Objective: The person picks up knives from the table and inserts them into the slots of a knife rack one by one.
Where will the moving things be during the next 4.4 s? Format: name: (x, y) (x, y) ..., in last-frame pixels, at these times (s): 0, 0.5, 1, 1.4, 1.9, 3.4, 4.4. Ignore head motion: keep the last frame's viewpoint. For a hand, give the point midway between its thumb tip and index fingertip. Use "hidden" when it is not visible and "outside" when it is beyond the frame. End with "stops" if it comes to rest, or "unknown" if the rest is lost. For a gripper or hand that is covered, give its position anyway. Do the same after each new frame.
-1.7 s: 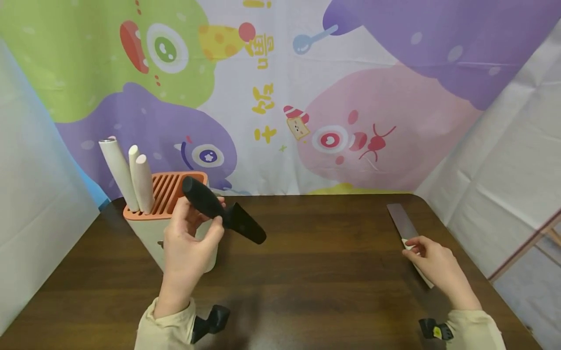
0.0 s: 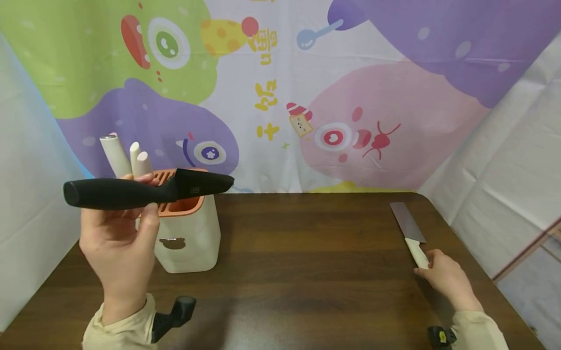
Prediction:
black knife: (160, 191) (136, 190) (118, 193) (117, 195) (123, 197) (137, 191) (144, 187)
left hand: (148, 190) (124, 189) (110, 195) (111, 195) (120, 196) (139, 185) (147, 184)
right hand: (412, 256) (417, 267) stops

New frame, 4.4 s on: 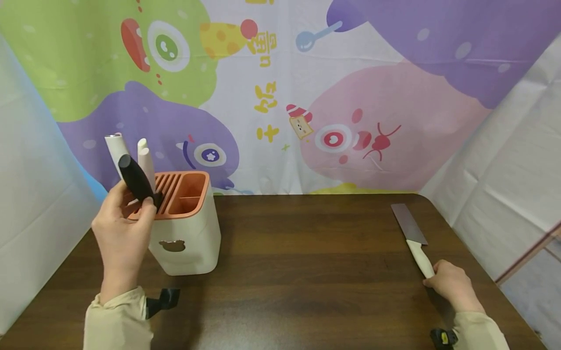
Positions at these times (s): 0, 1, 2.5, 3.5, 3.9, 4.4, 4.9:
black knife: (144, 190) (151, 185) stops
cleaver with cream handle: (414, 242) (414, 242) (420, 233) (416, 226) (412, 223) (408, 221) (398, 222)
right hand: (418, 273) (420, 269) (428, 245) (428, 229) (424, 221) (419, 212) (411, 205)

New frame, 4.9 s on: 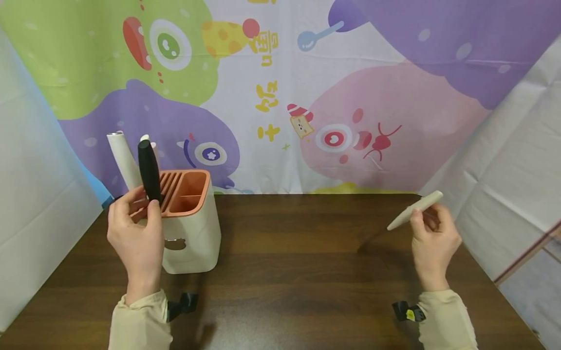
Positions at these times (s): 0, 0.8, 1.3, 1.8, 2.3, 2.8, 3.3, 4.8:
cleaver with cream handle: (398, 222) (381, 228) (363, 232) (343, 235) (325, 238) (313, 244) (308, 248) (293, 246)
left hand: (153, 192) (164, 191) (190, 193) (220, 196) (245, 208) (274, 221) (290, 231) (294, 236)
right hand: (411, 205) (385, 200) (363, 203) (341, 207) (324, 208) (310, 215) (307, 219) (294, 227)

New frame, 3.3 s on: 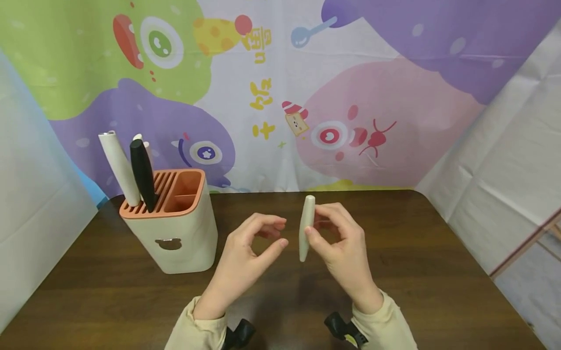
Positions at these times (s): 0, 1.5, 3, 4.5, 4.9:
cleaver with cream handle: (303, 246) (288, 245) (231, 220) (162, 194) (143, 193)
left hand: (285, 229) (289, 235) (230, 206) (159, 192) (138, 192)
right hand: (302, 217) (288, 225) (289, 220) (231, 230) (211, 227)

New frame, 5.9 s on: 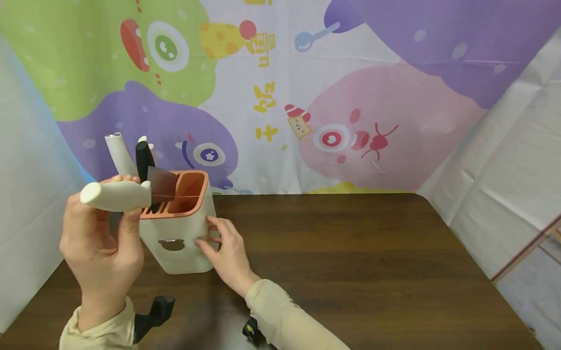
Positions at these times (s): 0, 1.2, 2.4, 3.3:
cleaver with cream handle: (140, 193) (144, 196) (158, 196) (161, 188)
left hand: (136, 189) (143, 189) (158, 187) (160, 181)

